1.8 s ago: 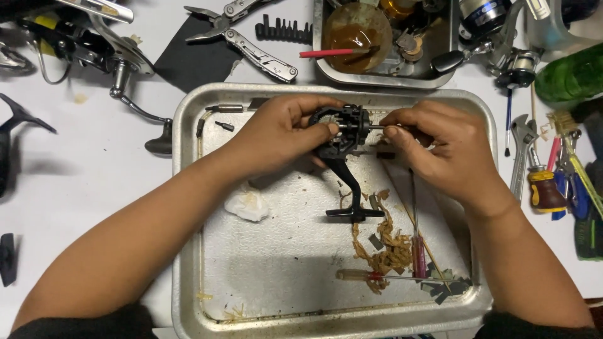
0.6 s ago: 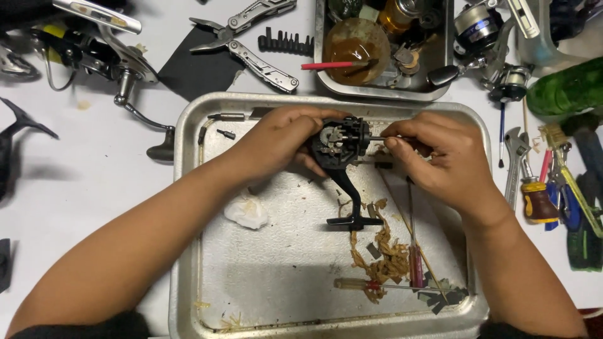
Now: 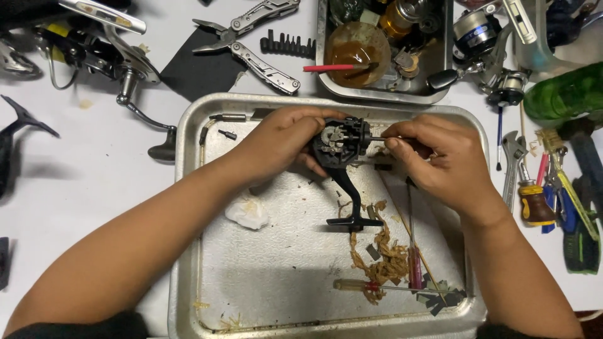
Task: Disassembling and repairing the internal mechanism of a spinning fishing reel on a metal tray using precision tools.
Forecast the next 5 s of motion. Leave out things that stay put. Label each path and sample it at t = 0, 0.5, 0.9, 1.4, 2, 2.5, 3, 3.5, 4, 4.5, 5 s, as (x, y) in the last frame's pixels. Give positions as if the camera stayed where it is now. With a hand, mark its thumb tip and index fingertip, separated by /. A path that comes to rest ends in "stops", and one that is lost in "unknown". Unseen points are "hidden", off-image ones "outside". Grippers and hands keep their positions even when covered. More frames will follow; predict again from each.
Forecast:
black spinning reel body: (339, 153) (340, 155) (341, 154) (340, 151) (340, 148) (341, 147) (341, 142) (343, 143) stops
small silver oscillation slider block: (331, 136) (331, 140) (332, 139) (332, 135) (333, 132) (334, 132) (335, 126) (336, 127) (336, 126) (339, 125) (339, 120)
left hand: (324, 121)/(347, 122) (321, 127)/(343, 127) (322, 125)/(345, 124) (318, 125)/(344, 120) (316, 124)/(339, 117) (316, 123)/(343, 116) (315, 113)/(342, 106) stops
right hand: (387, 140)/(386, 139) (377, 142)/(376, 137) (381, 141)/(379, 137) (384, 139)/(382, 134) (385, 138)/(378, 135) (383, 139)/(375, 136) (391, 129)/(381, 128) (388, 132)/(379, 132) stops

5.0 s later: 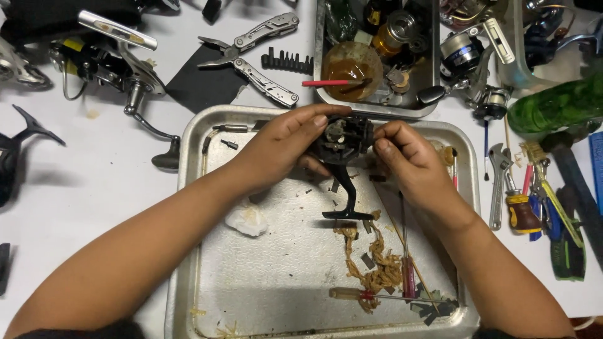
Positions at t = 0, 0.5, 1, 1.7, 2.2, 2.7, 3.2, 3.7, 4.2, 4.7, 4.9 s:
black spinning reel body: (341, 149) (341, 148) (342, 149) (339, 147) (338, 143) (332, 135) (311, 131) (315, 137) (322, 135) (328, 145) (328, 145)
thin metal reel main shaft: (374, 140) (373, 139) (373, 141) (372, 138) (368, 138) (366, 136) (355, 148) (358, 151) (365, 152) (369, 160) (369, 160)
screwdriver with clear yellowish handle and red collar: (374, 296) (374, 296) (374, 296) (374, 296) (374, 296) (374, 296) (374, 296) (374, 294) (543, 211) (462, 95) (452, 96)
small silver oscillation slider block: (334, 131) (333, 131) (335, 131) (333, 130) (330, 126) (324, 118) (315, 110) (316, 112) (318, 115) (326, 126) (326, 126)
left hand: (315, 122)/(339, 114) (318, 122)/(342, 114) (318, 121)/(342, 115) (318, 116)/(339, 112) (323, 130)/(333, 109) (319, 131)/(330, 98) (311, 115)/(322, 95) (317, 115)/(317, 115) (321, 122)/(328, 95) (328, 133)/(339, 108) (328, 132)/(340, 110)
right hand: (381, 144)/(372, 143) (380, 141)/(372, 144) (380, 143)/(376, 142) (384, 138)/(379, 139) (378, 138)/(373, 141) (373, 138)/(370, 133) (411, 263)/(433, 277) (392, 298)/(396, 301) (526, 208)/(517, 196) (415, 108)/(439, 86) (403, 109)/(429, 86)

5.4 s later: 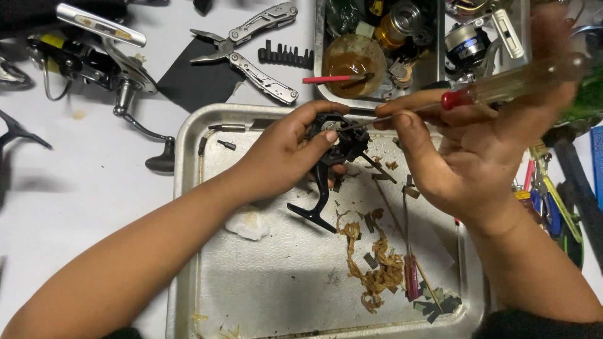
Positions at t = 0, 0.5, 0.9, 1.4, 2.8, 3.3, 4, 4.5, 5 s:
thin metal reel main shaft: (376, 165) (374, 162) (376, 162) (371, 166) (373, 166) (372, 164) (369, 166) (366, 166) (364, 160)
screwdriver with clear yellowish handle and red collar: (452, 101) (436, 111) (443, 119) (429, 114) hidden hidden (444, 116) (426, 124) (512, 152)
left hand: (337, 137)/(349, 114) (334, 132)/(343, 112) (334, 127)/(342, 104) (333, 131)/(340, 108) (330, 131)/(340, 109) (330, 128)/(341, 110) (329, 130)/(342, 110) (326, 130)/(338, 108) (321, 126)/(333, 101)
right hand: (404, 114)/(449, 78) (471, 91)/(521, 85) (484, 114)/(537, 72) (435, 118)/(449, 110) unknown

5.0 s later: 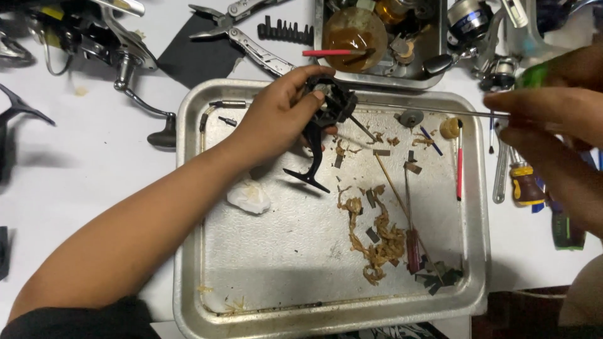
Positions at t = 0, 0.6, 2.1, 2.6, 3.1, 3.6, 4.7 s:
black spinning reel body: (326, 110) (323, 103) (331, 106) (336, 112) (330, 130) (333, 128) (323, 124)
thin metal reel main shaft: (363, 129) (367, 119) (396, 179) (384, 175) (382, 189) stops
screwdriver with clear yellowish handle and red collar: (514, 118) (414, 194) (408, 157) stops
small silver oscillation slider block: (322, 90) (319, 81) (331, 87) (334, 94) (351, 93) (368, 93) (368, 104)
left hand: (320, 97)/(332, 72) (319, 87)/(330, 61) (331, 93)/(345, 70) (332, 100)/(344, 73) (340, 114)/(354, 87) (326, 108)/(348, 86) (337, 115)/(345, 82)
right hand: (512, 132)/(493, 96) (418, 206)/(412, 190) (408, 198)/(406, 195) (397, 193)/(409, 199) (352, 118)/(349, 106) (369, 100)/(369, 90) (375, 106)/(369, 98)

